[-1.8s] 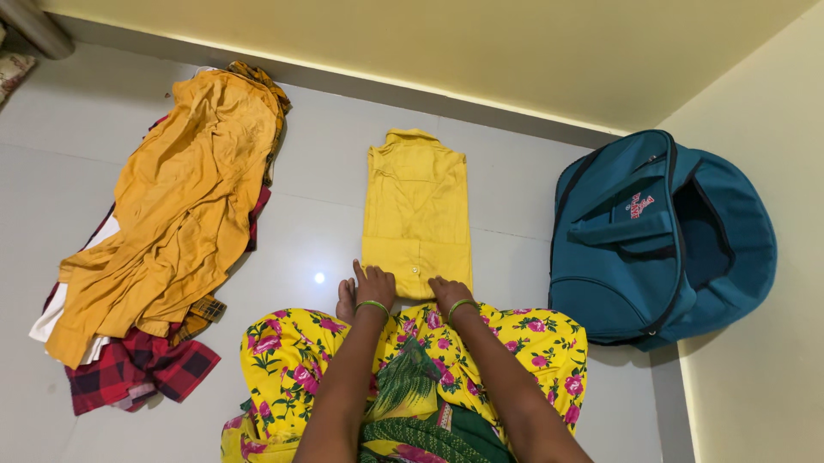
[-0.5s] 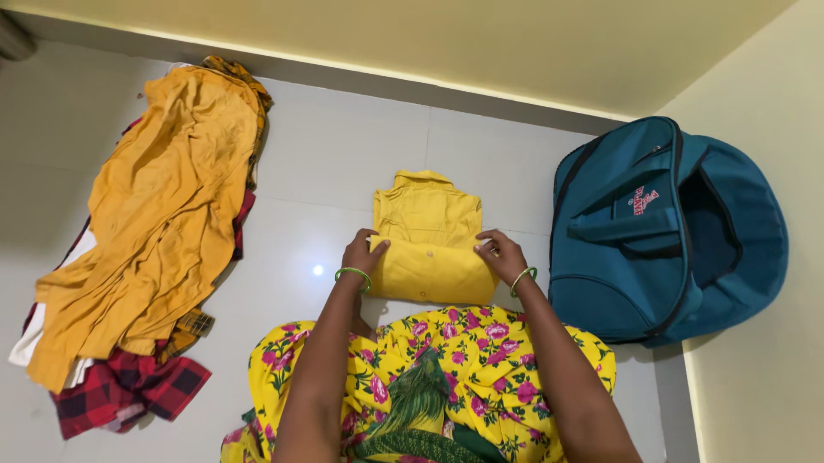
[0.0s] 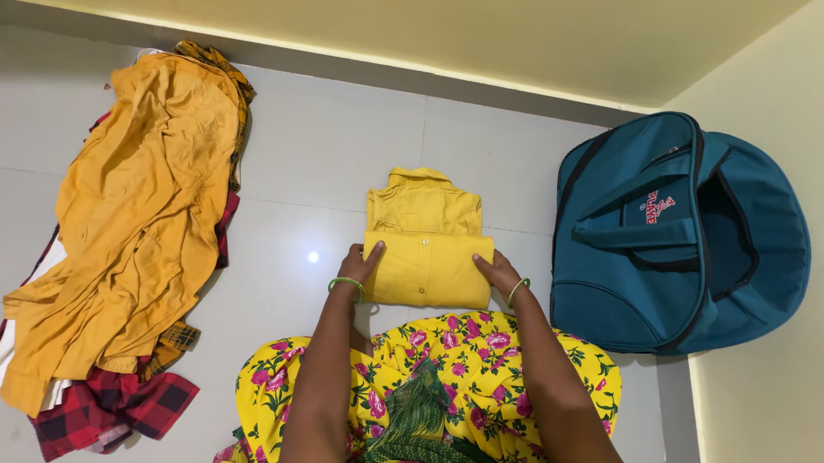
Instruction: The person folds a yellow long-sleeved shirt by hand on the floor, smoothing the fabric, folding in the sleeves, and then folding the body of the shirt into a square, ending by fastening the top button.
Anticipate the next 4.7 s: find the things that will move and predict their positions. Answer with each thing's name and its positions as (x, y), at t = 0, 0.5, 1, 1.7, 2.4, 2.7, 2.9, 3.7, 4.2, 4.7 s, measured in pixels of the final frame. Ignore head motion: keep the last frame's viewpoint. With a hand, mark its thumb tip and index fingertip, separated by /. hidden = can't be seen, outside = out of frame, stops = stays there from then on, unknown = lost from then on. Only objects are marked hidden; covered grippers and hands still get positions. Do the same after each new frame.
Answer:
left hand: (384, 245)/(363, 248) (382, 253)/(373, 247) (382, 219)/(376, 220) (378, 219)/(369, 220) (374, 219)/(361, 214) (418, 213)/(404, 188) (428, 222)/(415, 196) (373, 205)/(354, 184) (398, 212)/(388, 189) (368, 225)/(344, 208)
right hand: (474, 256)/(473, 253) (476, 275)/(476, 259) (482, 239)/(486, 225) (477, 241)/(487, 225) (484, 237)/(495, 225) (452, 218)/(459, 197) (432, 224)/(443, 201) (468, 222)/(482, 203) (450, 220)/(464, 199) (465, 239)/(485, 221)

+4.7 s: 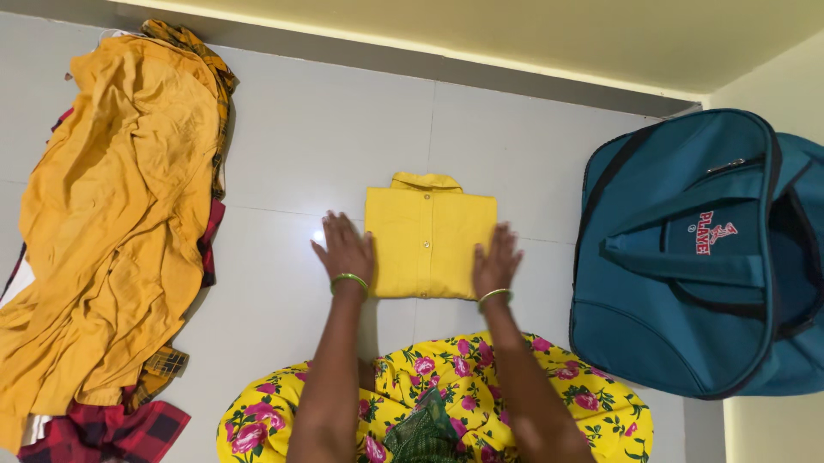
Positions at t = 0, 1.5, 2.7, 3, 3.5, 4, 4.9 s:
yellow long-sleeved shirt: (429, 239) (429, 239) (415, 252) (405, 223) (426, 263) (429, 274) (429, 274)
left hand: (368, 233)/(339, 212) (307, 263)/(269, 244) (320, 259)/(303, 240) (317, 261)/(299, 241) (337, 260)/(324, 242) (393, 273)/(384, 249) (410, 314)/(407, 276)
right hand: (477, 245)/(501, 224) (396, 307)/(409, 253) (413, 260)/(416, 218) (436, 233)/(429, 200) (451, 289)/(449, 274) (494, 278)/(513, 265) (470, 289)/(486, 258)

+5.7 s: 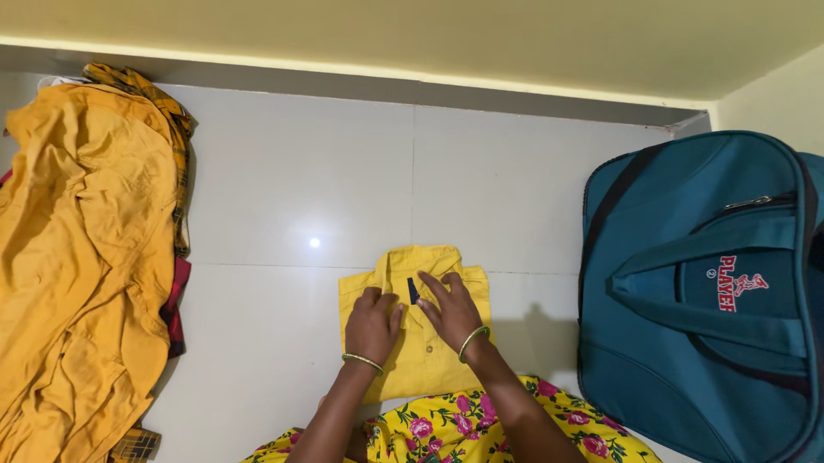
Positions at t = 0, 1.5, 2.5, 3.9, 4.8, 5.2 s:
yellow long-sleeved shirt: (416, 325) (415, 336) (417, 338) (418, 339) (415, 336) (411, 343)
left hand: (401, 308)/(394, 297) (375, 307)/(381, 283) (364, 294)/(366, 287) (387, 297)/(382, 289) (381, 295)/(368, 268) (407, 320)/(403, 320)
right hand: (418, 302)/(421, 270) (469, 283)/(474, 274) (483, 282)/(477, 276) (456, 287)/(456, 280) (478, 294)/(480, 283) (493, 286)/(496, 277)

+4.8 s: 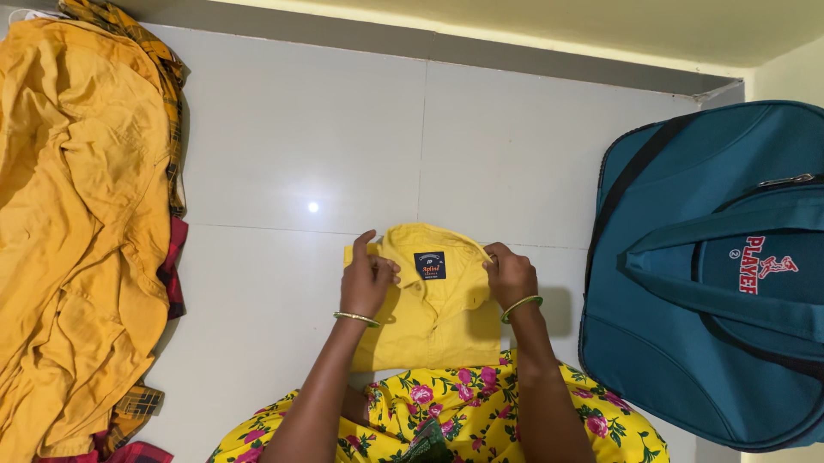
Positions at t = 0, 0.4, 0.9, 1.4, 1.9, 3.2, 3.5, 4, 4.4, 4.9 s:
left hand: (387, 261)/(373, 233) (412, 287)/(408, 287) (423, 286)/(429, 271) (422, 282)/(417, 280) (424, 281)/(419, 277) (437, 290)/(424, 280) (428, 289)/(422, 278) (424, 291)/(422, 281) (427, 288)/(423, 283) (426, 284)/(425, 277)
right hand: (485, 263)/(488, 252) (502, 255)/(505, 246) (460, 292)/(462, 299) (435, 286)/(441, 281) (432, 290)/(441, 283) (439, 287)/(436, 281) (436, 288)/(433, 282) (434, 289)/(431, 280) (434, 288)/(434, 280) (433, 286)/(442, 287)

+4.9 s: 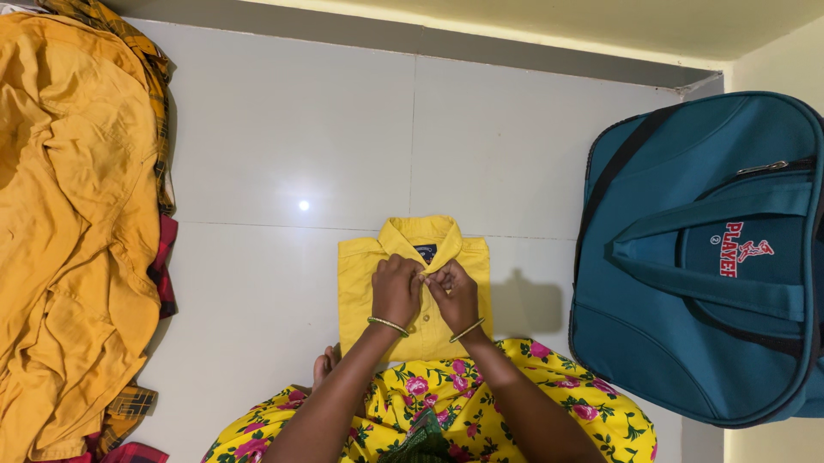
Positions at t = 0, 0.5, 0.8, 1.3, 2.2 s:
left hand: (421, 277)/(420, 271) (409, 280)/(413, 256) (406, 266)/(405, 257) (411, 267)/(407, 261) (410, 269)/(414, 247)
right hand: (428, 280)/(437, 280) (435, 281)/(435, 277) (434, 283)/(422, 272) (434, 286)/(423, 266) (433, 273)/(431, 260)

